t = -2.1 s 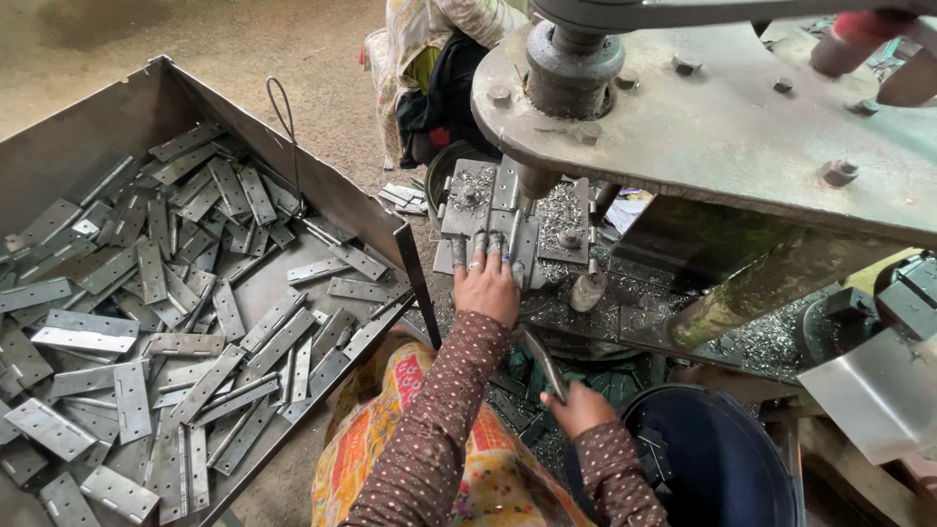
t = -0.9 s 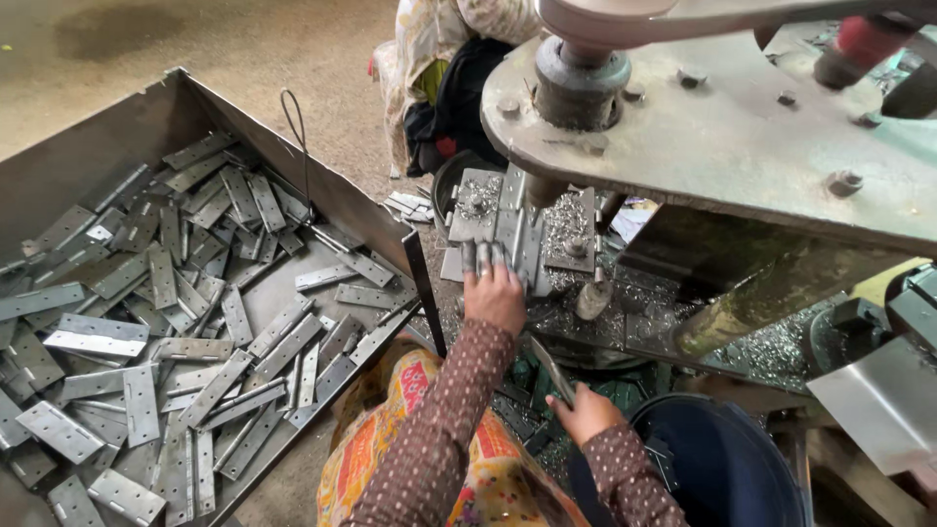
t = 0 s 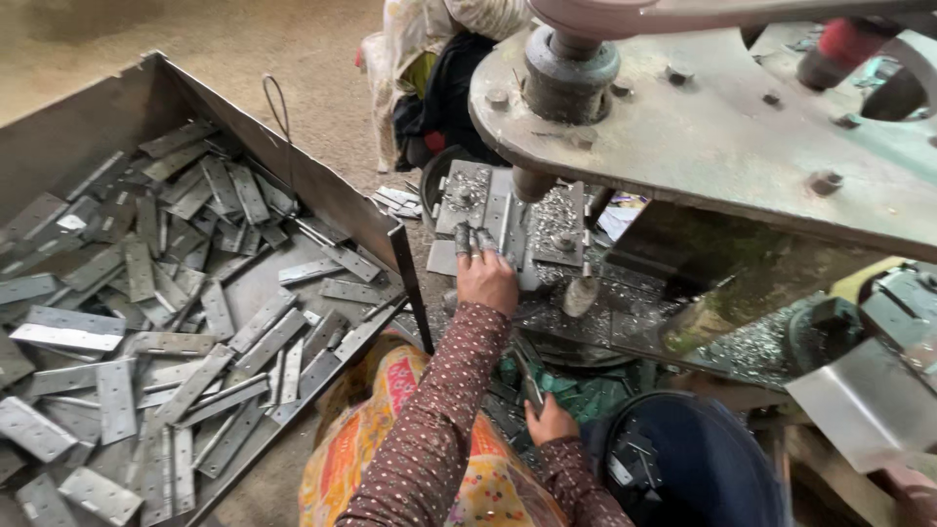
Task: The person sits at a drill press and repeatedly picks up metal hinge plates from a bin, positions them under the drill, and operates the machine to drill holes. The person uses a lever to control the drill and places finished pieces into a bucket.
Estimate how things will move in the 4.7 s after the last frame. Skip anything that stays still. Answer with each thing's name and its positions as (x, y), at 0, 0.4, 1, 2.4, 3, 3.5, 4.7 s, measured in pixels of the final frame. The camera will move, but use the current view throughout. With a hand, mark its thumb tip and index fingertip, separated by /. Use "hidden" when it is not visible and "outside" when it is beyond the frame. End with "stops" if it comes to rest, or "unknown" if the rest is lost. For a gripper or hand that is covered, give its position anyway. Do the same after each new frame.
metal lever handle: (529, 381) (543, 360) (545, 360) (546, 363) (534, 379) (543, 361) (546, 360)
steel hinge plate: (505, 224) (513, 203) (514, 193) (514, 192) (514, 192) hidden hidden
steel hinge plate: hidden hidden hidden (488, 239) (508, 241) (508, 216) (516, 191)
left hand: (503, 259)/(498, 258) (507, 249)/(502, 243) (504, 238)/(505, 235) (508, 262)/(502, 242) (511, 284)/(501, 267) (502, 262)/(499, 255) (508, 235)/(503, 236)
right hand: (531, 399)/(549, 394) (543, 398)/(563, 405) (546, 400)/(569, 404) (545, 391)/(570, 391) (535, 399)/(554, 397) (544, 396)/(566, 401) (546, 395)/(570, 401)

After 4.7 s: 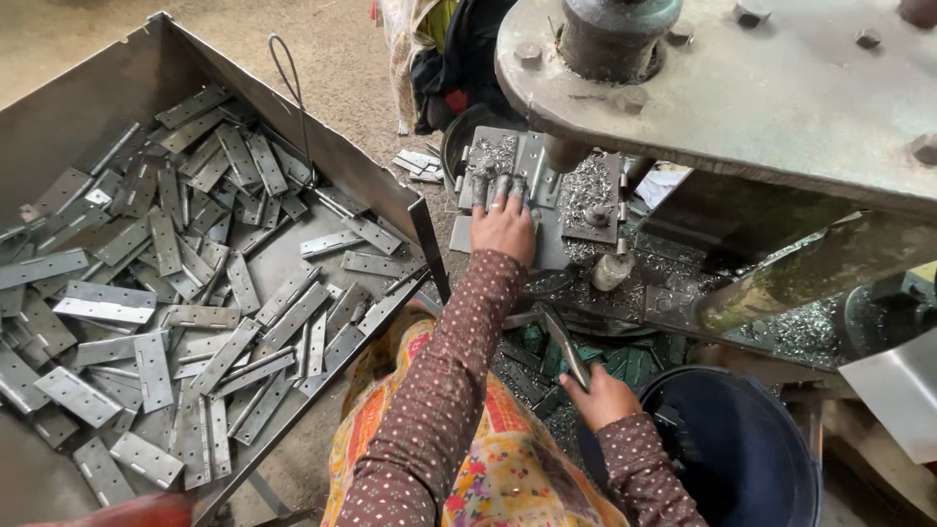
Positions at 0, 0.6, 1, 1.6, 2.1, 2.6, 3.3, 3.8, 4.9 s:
metal lever handle: (567, 348) (577, 350) (578, 340) (579, 342) (569, 354) (565, 350) (557, 364) (553, 358) (557, 365)
steel hinge plate: (287, 293) (287, 293) (288, 286) (284, 287) (513, 235) (529, 217) (527, 229) (526, 218) (531, 185)
left hand: (528, 220)/(523, 220) (442, 263)/(436, 242) (286, 301)/(286, 286) (287, 303)/(289, 290) (512, 279)/(507, 245) (529, 261)/(520, 251) (521, 272)/(514, 255) (516, 268)/(511, 254) (528, 236)/(524, 234)
right hand: (566, 385)/(591, 391) (566, 375)/(587, 374) (570, 369)/(594, 378) (572, 370)/(596, 370) (564, 379)/(590, 379) (560, 379)/(589, 382) (557, 386)/(578, 382) (548, 386)/(567, 378) (556, 388)/(575, 390)

